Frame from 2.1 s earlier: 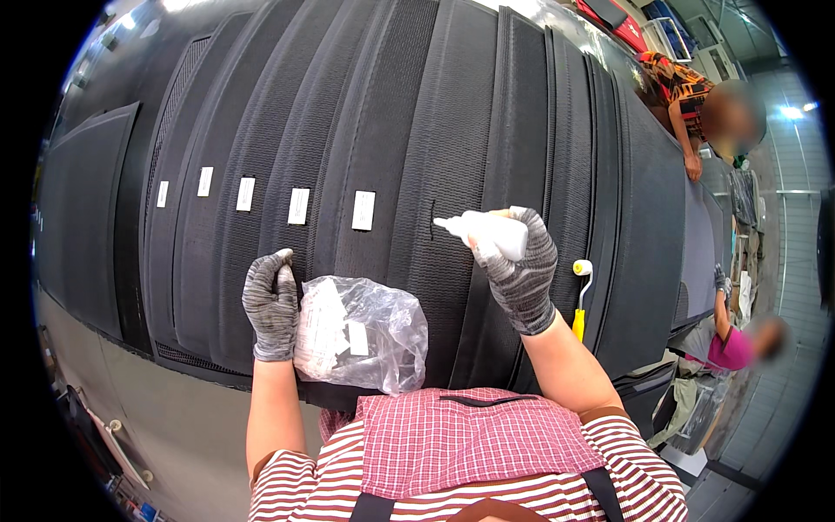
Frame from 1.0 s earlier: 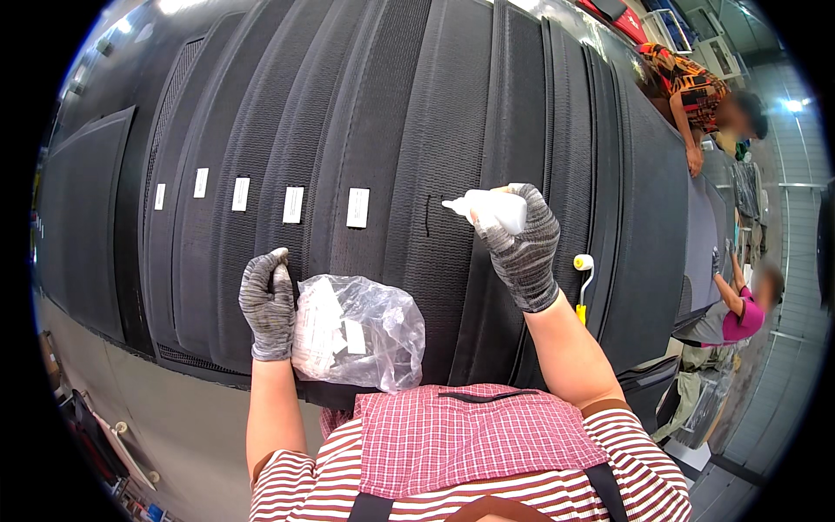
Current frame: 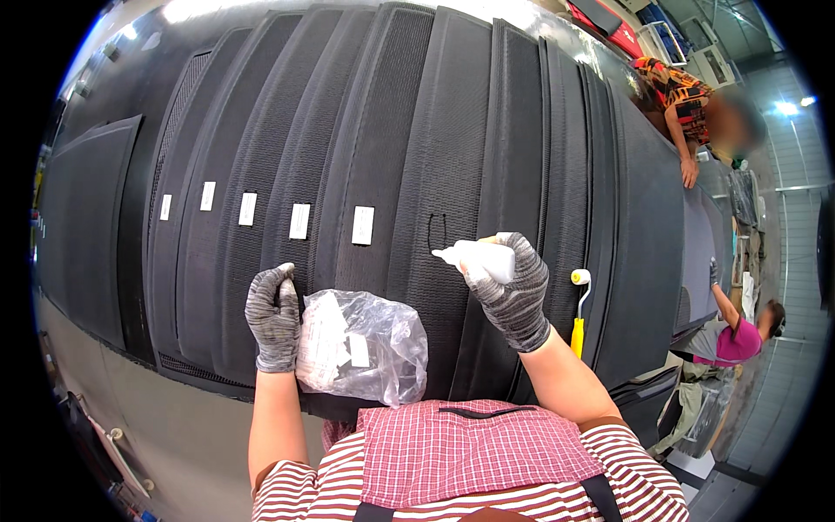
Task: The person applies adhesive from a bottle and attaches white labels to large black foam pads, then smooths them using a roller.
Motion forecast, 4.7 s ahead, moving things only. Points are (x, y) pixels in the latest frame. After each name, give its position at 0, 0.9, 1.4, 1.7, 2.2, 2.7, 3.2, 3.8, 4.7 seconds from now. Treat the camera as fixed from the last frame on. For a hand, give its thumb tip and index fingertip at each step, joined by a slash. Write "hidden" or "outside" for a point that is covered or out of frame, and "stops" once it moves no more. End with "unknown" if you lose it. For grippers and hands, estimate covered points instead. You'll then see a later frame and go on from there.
white plastic glue bottle: (480, 260) (485, 226) (484, 244) (481, 233) (480, 247) (512, 272) (522, 311) stops
left hand: (284, 282)/(288, 268) (284, 281)/(286, 268) (283, 281)/(286, 268) (284, 280)/(287, 268) (282, 282)/(286, 268) (283, 275)/(285, 262) (309, 327)/(308, 313) (314, 325)/(312, 312) (432, 348)/(424, 333)
right hand: (465, 264)/(468, 256) (468, 229)/(489, 209) (467, 248)/(489, 224) (465, 241)/(485, 221) (463, 249)/(485, 222) (515, 284)/(525, 264) (435, 370)/(424, 362) (373, 330)/(368, 304) (482, 320)/(464, 301)

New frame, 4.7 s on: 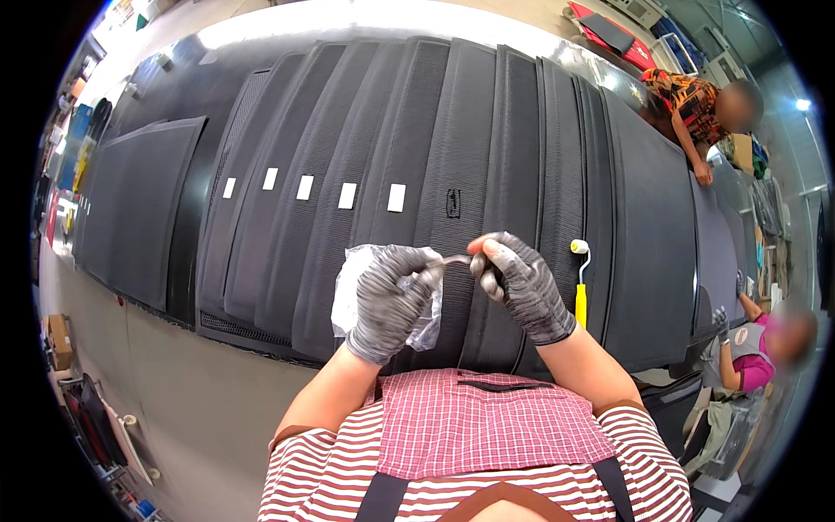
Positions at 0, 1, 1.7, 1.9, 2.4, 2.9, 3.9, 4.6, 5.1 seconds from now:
small white label: (453, 260) (455, 219) (455, 215) (455, 215) (457, 205) (456, 204) (455, 214) (452, 212) (420, 227)
left hand: (444, 272)/(438, 260) (442, 252)/(449, 235) (443, 250)/(449, 227) (444, 250)/(449, 226) (447, 246)/(451, 224) (433, 253)/(438, 234) (437, 252)/(442, 233) (443, 248)/(448, 225) (413, 251)/(412, 233)
right hand: (483, 250)/(473, 246) (458, 206)/(460, 204) (455, 202)/(456, 201) (455, 201)/(456, 200) (481, 178)/(484, 168) (462, 196)/(470, 195) (466, 208)/(469, 203) (458, 202)/(461, 195) (572, 300)/(586, 291)

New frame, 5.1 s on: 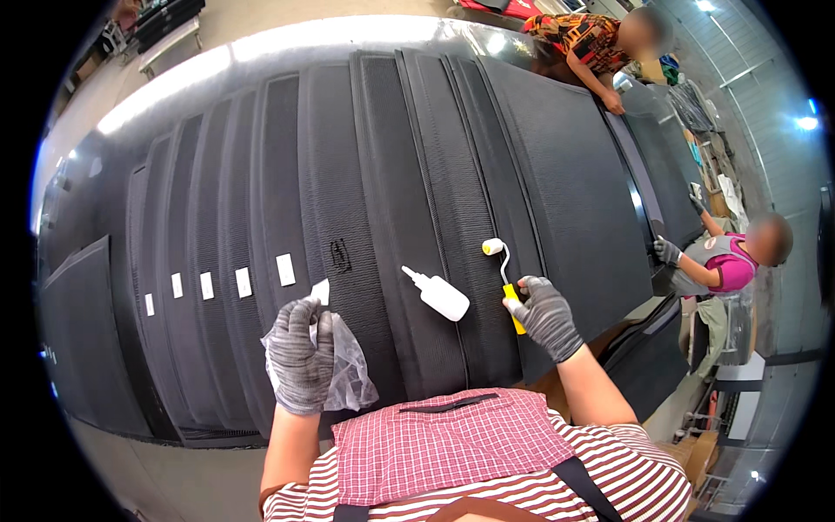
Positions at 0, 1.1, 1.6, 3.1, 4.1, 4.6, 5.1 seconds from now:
small yellow-handled roller: (509, 287) (494, 312) (501, 289) (377, 270) (380, 272) (397, 312) (371, 281)
small white label: (320, 292) (349, 252) stops
left hand: (322, 318)/(314, 301) (348, 282)/(349, 261) (352, 288)/(352, 265) (355, 288)/(351, 266) (359, 311)/(354, 289) (359, 318)/(354, 297) (360, 321)/(355, 299)
right hand: (509, 298)/(522, 284) (478, 279)/(486, 256) (497, 318)/(504, 311) (393, 297)/(389, 269) (396, 292)/(393, 263) (419, 338)/(412, 305) (392, 299)/(385, 271)

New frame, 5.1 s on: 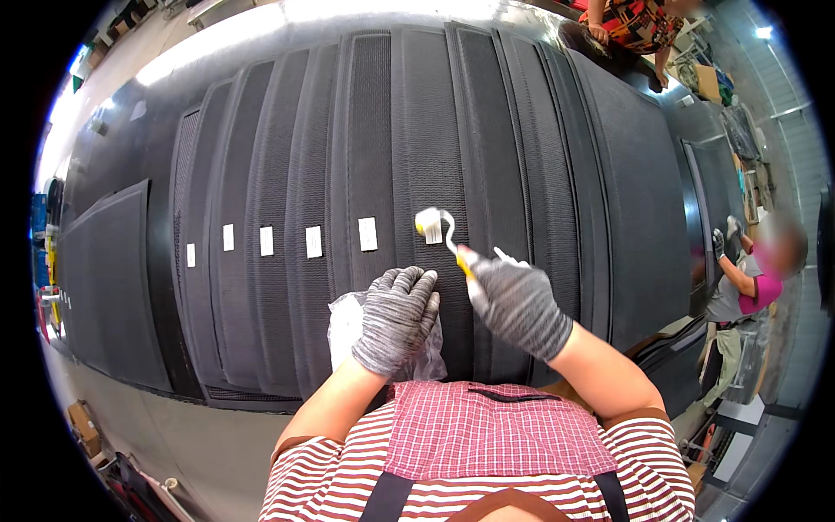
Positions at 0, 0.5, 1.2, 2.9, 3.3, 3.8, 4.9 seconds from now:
white plastic glue bottle: (518, 268) (518, 268) (518, 268) (551, 250) (548, 216) (535, 206) (537, 236)
small yellow-handled roller: (459, 258) (455, 234) (611, 323) (609, 270) stops
left hand: (434, 297)/(431, 274) (368, 286)/(402, 254) (511, 337)/(502, 306) (436, 328)/(433, 303) (454, 326)/(461, 306) stops
right hand: (473, 278)/(468, 249) (467, 255)/(462, 226) (607, 343)/(612, 321) (547, 255)/(545, 233) (539, 223)/(545, 203) (521, 216)/(528, 199) (522, 242)/(532, 227)

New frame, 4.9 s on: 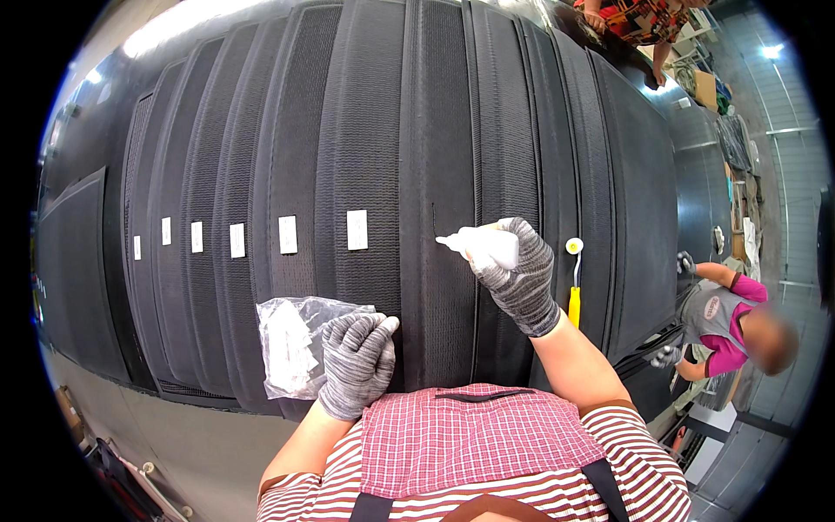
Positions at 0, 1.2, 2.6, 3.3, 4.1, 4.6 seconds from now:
white plastic glue bottle: (484, 247) (499, 209) (492, 248) (481, 228) (479, 215) (481, 239)
right hand: (468, 251)/(479, 235) (481, 213)/(501, 195) (475, 253)/(485, 236) (466, 234)/(484, 213) (466, 227)/(479, 210) (466, 239)/(482, 219)

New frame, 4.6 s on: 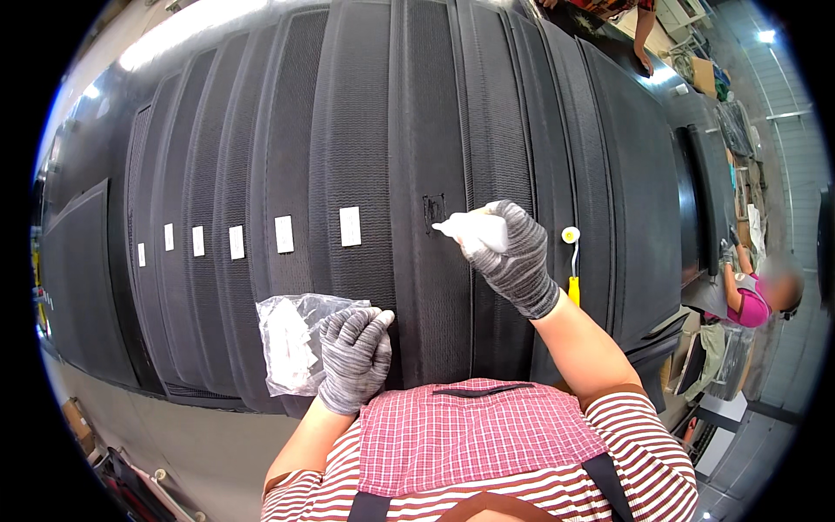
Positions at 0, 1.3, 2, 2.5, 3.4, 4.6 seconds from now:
white plastic glue bottle: (475, 231) (530, 280) stops
clear plastic bag of labels: (311, 345) (296, 364) (330, 339) (324, 336) (316, 333) (300, 329)
left hand: (383, 335)/(389, 314) (269, 363)/(259, 346) (258, 337)/(248, 318) (260, 336)/(245, 312) (233, 326)/(249, 319) (417, 282)/(417, 262)
right hand: (460, 232)/(474, 210) (489, 321)/(489, 295) (387, 335)/(388, 324) (348, 334)/(335, 328) (301, 329)/(299, 309) (456, 230)/(458, 226)

